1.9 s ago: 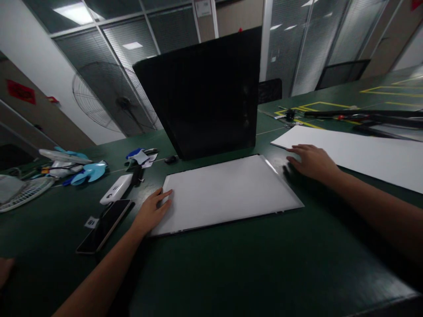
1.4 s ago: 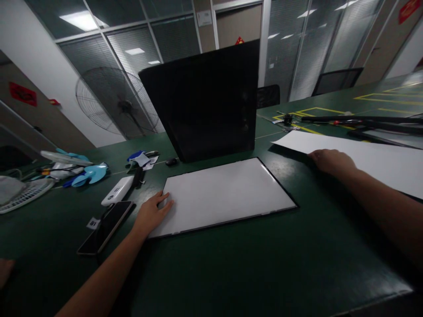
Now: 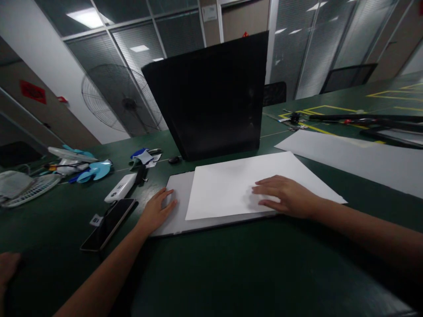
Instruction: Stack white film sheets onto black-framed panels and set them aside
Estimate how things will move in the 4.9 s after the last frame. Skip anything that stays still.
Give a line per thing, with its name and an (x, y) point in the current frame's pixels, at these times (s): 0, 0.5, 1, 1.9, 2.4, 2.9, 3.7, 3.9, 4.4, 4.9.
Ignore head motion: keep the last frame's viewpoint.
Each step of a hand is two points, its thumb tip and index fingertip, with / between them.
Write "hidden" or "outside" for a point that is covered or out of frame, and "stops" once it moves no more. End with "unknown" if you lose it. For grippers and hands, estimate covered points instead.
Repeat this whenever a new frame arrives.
opaque white film sheet: (252, 185) (244, 189) (230, 192) (222, 194) stops
matte translucent film sheet: (357, 158) (357, 158) (357, 158) (357, 158) (377, 164) (318, 164) (265, 185) (268, 182) (237, 195) (227, 193)
right hand: (263, 202)/(253, 192) (282, 171)/(282, 171) (271, 178)/(266, 172) (298, 161)/(301, 152) (321, 157)/(319, 151) (296, 159)/(295, 164) (288, 167)/(290, 157) (293, 168)/(303, 170) (277, 175)/(284, 178) (275, 173)/(274, 168)

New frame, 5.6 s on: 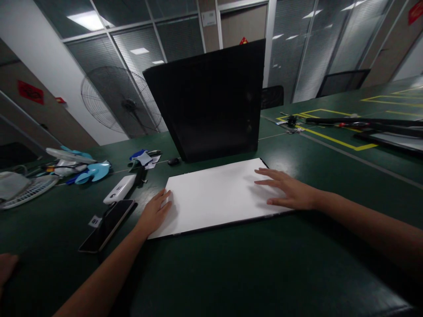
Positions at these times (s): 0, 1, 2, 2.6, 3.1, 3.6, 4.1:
black-framed display panel: (221, 195) (222, 193) (225, 187) (233, 184) (292, 178) (359, 172) (339, 152)
opaque white film sheet: (221, 195) (222, 192) (225, 186) (233, 182) (293, 174) (359, 165) (339, 147)
matte translucent film sheet: (221, 194) (222, 191) (224, 185) (233, 181) (295, 173) (359, 164) (339, 145)
right hand: (268, 202)/(254, 184) (270, 219)/(262, 217) (268, 204)/(257, 194) (279, 188)/(271, 185) unknown

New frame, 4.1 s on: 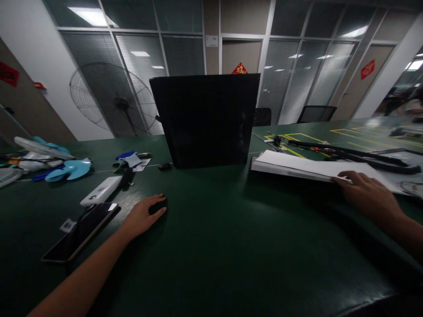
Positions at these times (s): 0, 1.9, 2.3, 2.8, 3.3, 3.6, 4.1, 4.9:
black-framed display panel: (314, 172) (216, 214) (207, 206) (215, 207) stops
opaque white film sheet: (314, 167) (313, 176) stops
matte translucent film sheet: (314, 166) (314, 175) stops
translucent film sheet with edge tabs: hidden (327, 199) (327, 199) (327, 199) (327, 199) (337, 199) (337, 201) (304, 198)
left hand: (166, 208)/(166, 199) (132, 188)/(147, 191) (153, 197)/(156, 196) (164, 211)/(165, 200) stops
right hand: (344, 188)/(334, 180) (256, 246)/(237, 228) (258, 187)/(254, 178) (275, 179)/(274, 179) (271, 180)/(272, 178) (277, 177)/(280, 177) (292, 174)/(291, 174) (265, 181)/(263, 187)

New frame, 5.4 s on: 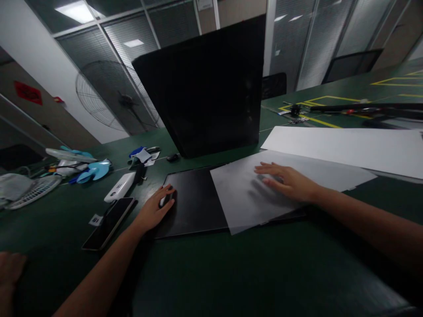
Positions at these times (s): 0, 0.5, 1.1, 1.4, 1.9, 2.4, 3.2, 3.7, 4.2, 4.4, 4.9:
opaque white film sheet: (344, 146) (344, 146) (344, 146) (344, 146) (344, 146) (344, 146) (351, 141) (287, 170) (251, 186) (252, 186) (238, 194)
translucent film sheet with edge tabs: (281, 187) (265, 192) (229, 212) (225, 203) (221, 198) stops
right hand: (265, 180)/(256, 172) (272, 174)/(278, 172) (256, 198)/(250, 187) (266, 185)/(259, 176) (274, 170)/(269, 161) (300, 157)/(305, 152) (324, 139)/(322, 142) unknown

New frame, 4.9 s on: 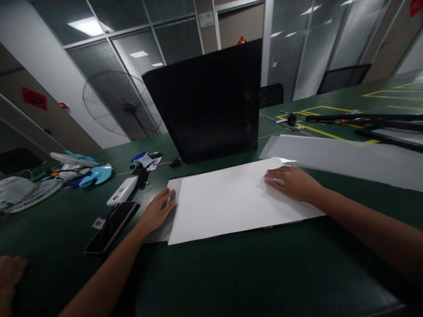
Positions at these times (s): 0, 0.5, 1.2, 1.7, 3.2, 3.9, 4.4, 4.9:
opaque white film sheet: (238, 197) (233, 195) (224, 200) (220, 200) stops
glossy translucent film sheet: (338, 167) (338, 167) (338, 167) (338, 167) hidden (340, 153) (311, 105) (251, 169)
right hand: (267, 182)/(264, 179) (264, 188)/(259, 176) (262, 192)/(255, 176) (279, 170)/(275, 159) unknown

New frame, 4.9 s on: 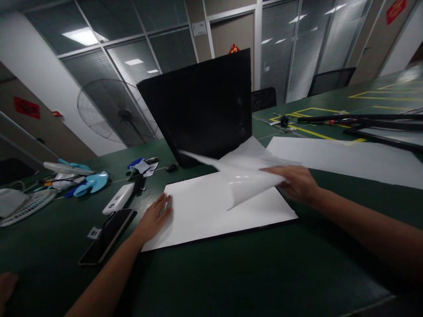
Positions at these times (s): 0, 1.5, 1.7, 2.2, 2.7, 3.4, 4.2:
glossy translucent film sheet: (245, 172) (224, 203) (223, 202) (217, 204) (214, 205) stops
left hand: (170, 208)/(170, 197) (171, 208)/(170, 197) (167, 208)/(170, 197) (161, 208)/(167, 198) (163, 206)/(168, 196) stops
right hand: (273, 183)/(263, 173) (255, 196)/(250, 192) (255, 196)/(248, 192) (257, 191)/(249, 188) (259, 180)/(251, 180) (263, 173)/(258, 174) (261, 173)/(256, 171)

